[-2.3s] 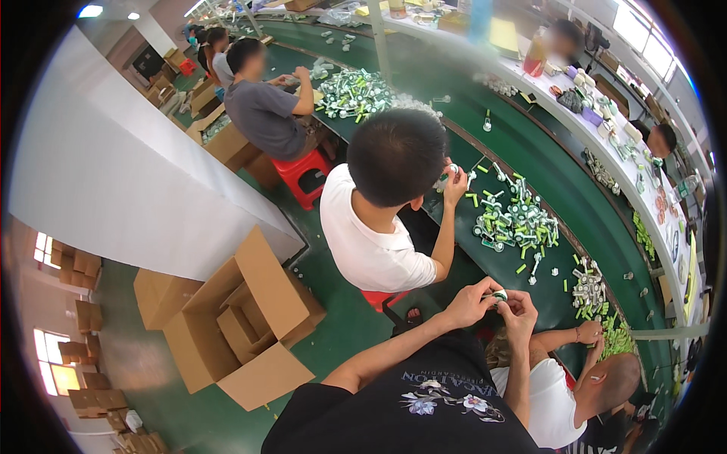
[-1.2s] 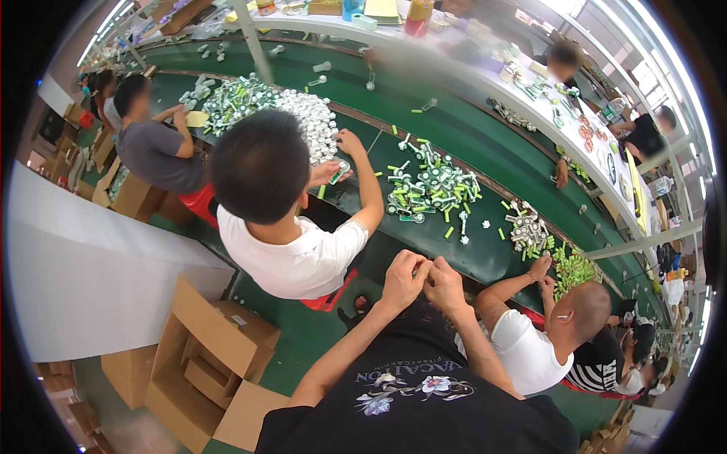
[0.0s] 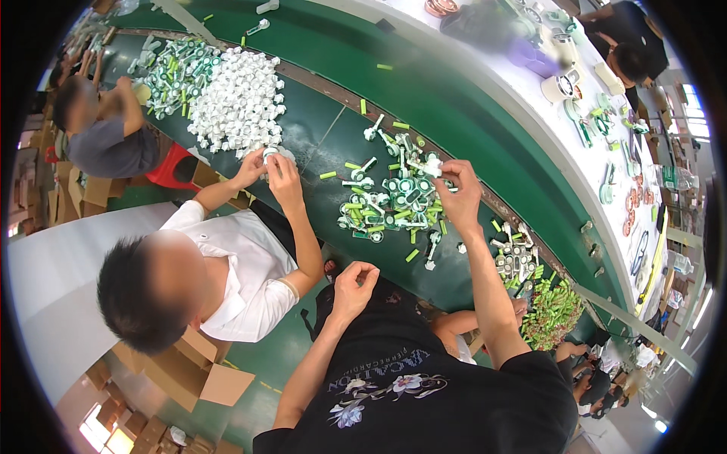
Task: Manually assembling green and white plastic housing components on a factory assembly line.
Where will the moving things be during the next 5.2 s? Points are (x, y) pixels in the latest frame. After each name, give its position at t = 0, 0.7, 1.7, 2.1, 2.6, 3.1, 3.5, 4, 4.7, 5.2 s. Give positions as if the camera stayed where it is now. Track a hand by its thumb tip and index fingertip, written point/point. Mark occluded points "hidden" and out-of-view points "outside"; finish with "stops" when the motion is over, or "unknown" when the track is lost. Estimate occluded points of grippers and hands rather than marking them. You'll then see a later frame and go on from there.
green and white fan housing: (429, 166) (415, 77) (415, 77) (415, 77) (415, 77) (415, 77) (415, 77) (415, 77) (415, 77) hidden
green and white fan housing: (434, 244) (434, 244) (434, 244) (434, 244) (434, 244) (448, 243) (436, 237) (421, 238) (412, 242) (406, 245)
white plastic cap: (462, 247) (462, 247) (462, 247) (462, 247) (448, 259) (453, 260) (461, 248) (443, 239) (426, 240) (418, 245)
left hand: (376, 270)/(375, 270) (280, 178)/(309, 176) (336, 231)/(362, 286) (386, 281)/(387, 285) (424, 262)/(426, 244) (438, 249)/(448, 234) (429, 239)/(440, 227) (422, 241)/(427, 232) (413, 252)/(418, 233) (404, 256)/(411, 235)
right hand: (435, 176)/(443, 166) (460, 88)/(466, 81) (449, 254)/(460, 248) (448, 247)/(456, 240) (442, 262)/(448, 257) (441, 263)/(449, 258) (446, 252)/(455, 246) (427, 246)/(436, 235) (415, 249)/(424, 239) (407, 254)/(415, 246)

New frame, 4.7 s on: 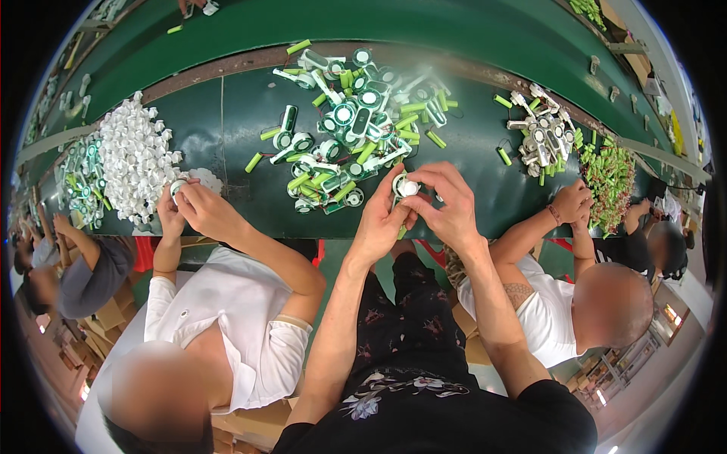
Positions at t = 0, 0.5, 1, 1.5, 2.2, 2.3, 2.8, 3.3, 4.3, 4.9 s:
green and white fan housing: (400, 188) (395, 197) (391, 205) (397, 222) (386, 232) (392, 232) (395, 198) (406, 196) (367, 51) hidden
white plastic cap: (409, 188) (397, 204) (380, 213) (358, 246) (324, 248) (332, 247) (319, 200) (352, 173) (362, 8) hidden
left hand: (411, 199)/(405, 167) (403, 210)/(397, 174) (400, 215)/(393, 175) (423, 234)/(399, 185) (419, 225)/(392, 189) (424, 228)/(398, 191) (410, 213)/(393, 172) (410, 209)/(402, 176) (368, 148)/(311, 114) (350, 192)/(328, 170)
right hand: (409, 196)/(413, 176) (402, 208)/(407, 191) (400, 210)/(396, 193) (403, 233)/(405, 209) (392, 238)/(401, 218) (401, 236)/(405, 220) (397, 210)/(403, 185) (407, 213)/(419, 195) (377, 64)/(381, 58) outside

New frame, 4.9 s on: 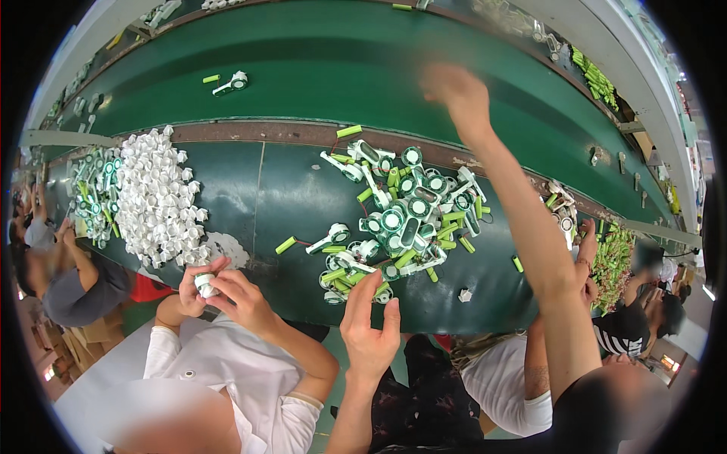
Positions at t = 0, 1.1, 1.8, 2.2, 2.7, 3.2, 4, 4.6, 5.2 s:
green and white fan housing: hidden hidden (473, 241) (461, 274) (455, 273) (447, 274) (442, 289) (443, 300) (464, 287)
white plastic cap: (465, 295) (480, 293) (505, 279) (512, 272) (496, 279) (488, 283) (469, 303) (457, 315) (480, 297)
left hand: (394, 298)/(375, 273) (483, 250)/(492, 237) (464, 268)/(469, 261) (451, 290)/(458, 253) (458, 284)/(461, 280) (446, 286)/(445, 256) (438, 304)/(441, 269) (452, 316)/(441, 281) (488, 325)/(462, 259)
right hand: (430, 79)/(430, 67) (462, 299)/(471, 285) (483, 285)/(485, 270) (483, 277)/(486, 259) (473, 282)/(473, 262) (469, 281)/(469, 263) (455, 298)/(454, 282) (442, 314)/(443, 291) (464, 296)/(464, 269)

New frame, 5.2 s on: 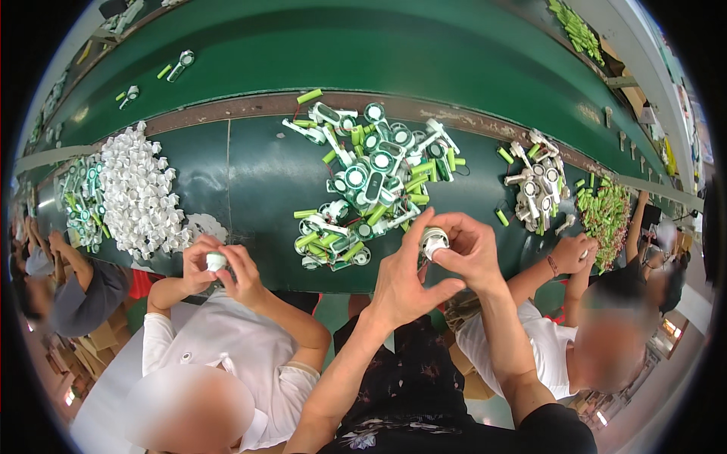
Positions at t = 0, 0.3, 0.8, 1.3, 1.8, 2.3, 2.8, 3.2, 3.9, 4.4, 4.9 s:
green and white fan housing: (432, 242) (421, 172) hidden hidden hidden hidden hidden hidden hidden hidden hidden
white plastic cap: (436, 249) (433, 158) hidden hidden hidden hidden hidden hidden hidden hidden hidden
handful of white plastic caps: hidden hidden hidden hidden hidden hidden hidden hidden (155, 156) (462, 236) (457, 213)
green and white fan housing: hidden hidden (440, 136) (440, 136) (440, 136) (440, 136) (440, 136) (440, 136) (440, 136) (455, 171) (476, 178)
left hand: (461, 281)/(427, 212) (431, 228)/(385, 169) (410, 238)/(392, 207) (413, 236)/(413, 219) (391, 231)/(392, 220) (274, 193)/(268, 181) (169, 154)/(148, 138) (170, 153)/(156, 153) (161, 150)/(153, 150) (462, 248)/(463, 241) (451, 244)/(460, 224)
right hand: (432, 251)/(430, 223) (429, 173)/(423, 147) outside (462, 156)/(462, 150) (445, 178)/(454, 170) (447, 189)/(454, 178) (445, 183)/(450, 176) (444, 187)/(450, 179) (440, 185)/(446, 178) (467, 188)/(469, 177) (490, 199)/(484, 189)

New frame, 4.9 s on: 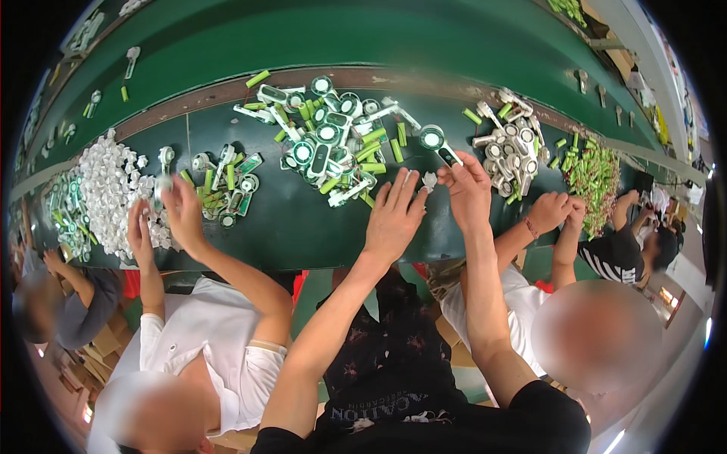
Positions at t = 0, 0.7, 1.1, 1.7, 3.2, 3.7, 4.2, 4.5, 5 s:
handful of white plastic caps: (425, 180) (406, 189) stops
green and white fan housing: (437, 143) (379, 213) (375, 216) (381, 219) (374, 253) (375, 238) (373, 208) (344, 15) hidden
white plastic cap: hidden hidden (451, 177) (400, 225) (378, 262) (387, 241) (390, 204) (351, 4) hidden
left hand: (420, 213)/(428, 191) (373, 220)/(370, 197) (367, 215)/(382, 199) (387, 234)/(387, 204) (400, 253)/(389, 229) (403, 257)/(383, 210) (391, 214)/(387, 178) (337, 204)/(282, 168) (336, 226)/(328, 205)
right hand: (458, 164)/(451, 154) (437, 199)/(437, 184) (448, 182)/(450, 167) (398, 230)/(397, 212) (374, 269)/(376, 245) (380, 246)/(380, 227) (379, 219)/(378, 192) (343, 10)/outside outside

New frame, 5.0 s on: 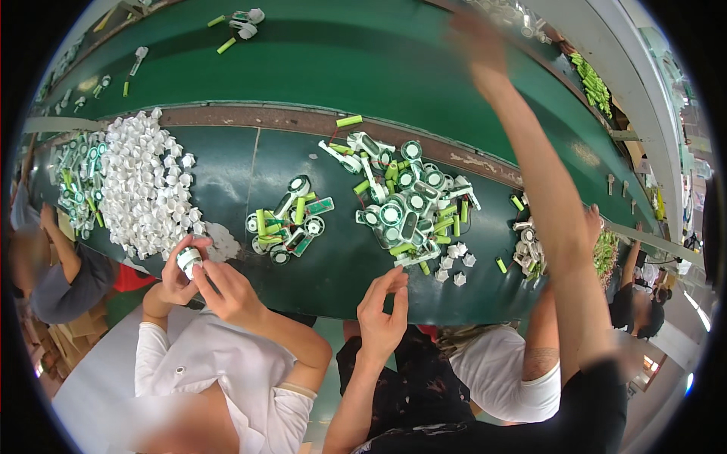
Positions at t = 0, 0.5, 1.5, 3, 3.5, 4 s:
green and white fan housing: (467, 190) (467, 190) (501, 223) (468, 275) (462, 274) (451, 294)
white plastic cap: hidden (468, 255) (493, 258) (477, 282) (467, 281) (448, 302)
left hand: (401, 286)/(398, 265) (440, 282)/(442, 274) (491, 220)/(500, 206) (464, 290)/(468, 250) (452, 291)/(459, 250) (474, 303)/(451, 274)
right hand: (446, 30)/(451, 20) (470, 272)/(478, 257) (484, 259)/(495, 247) (476, 288)/(478, 270) (465, 284)/(467, 261) (442, 308)/(448, 286)

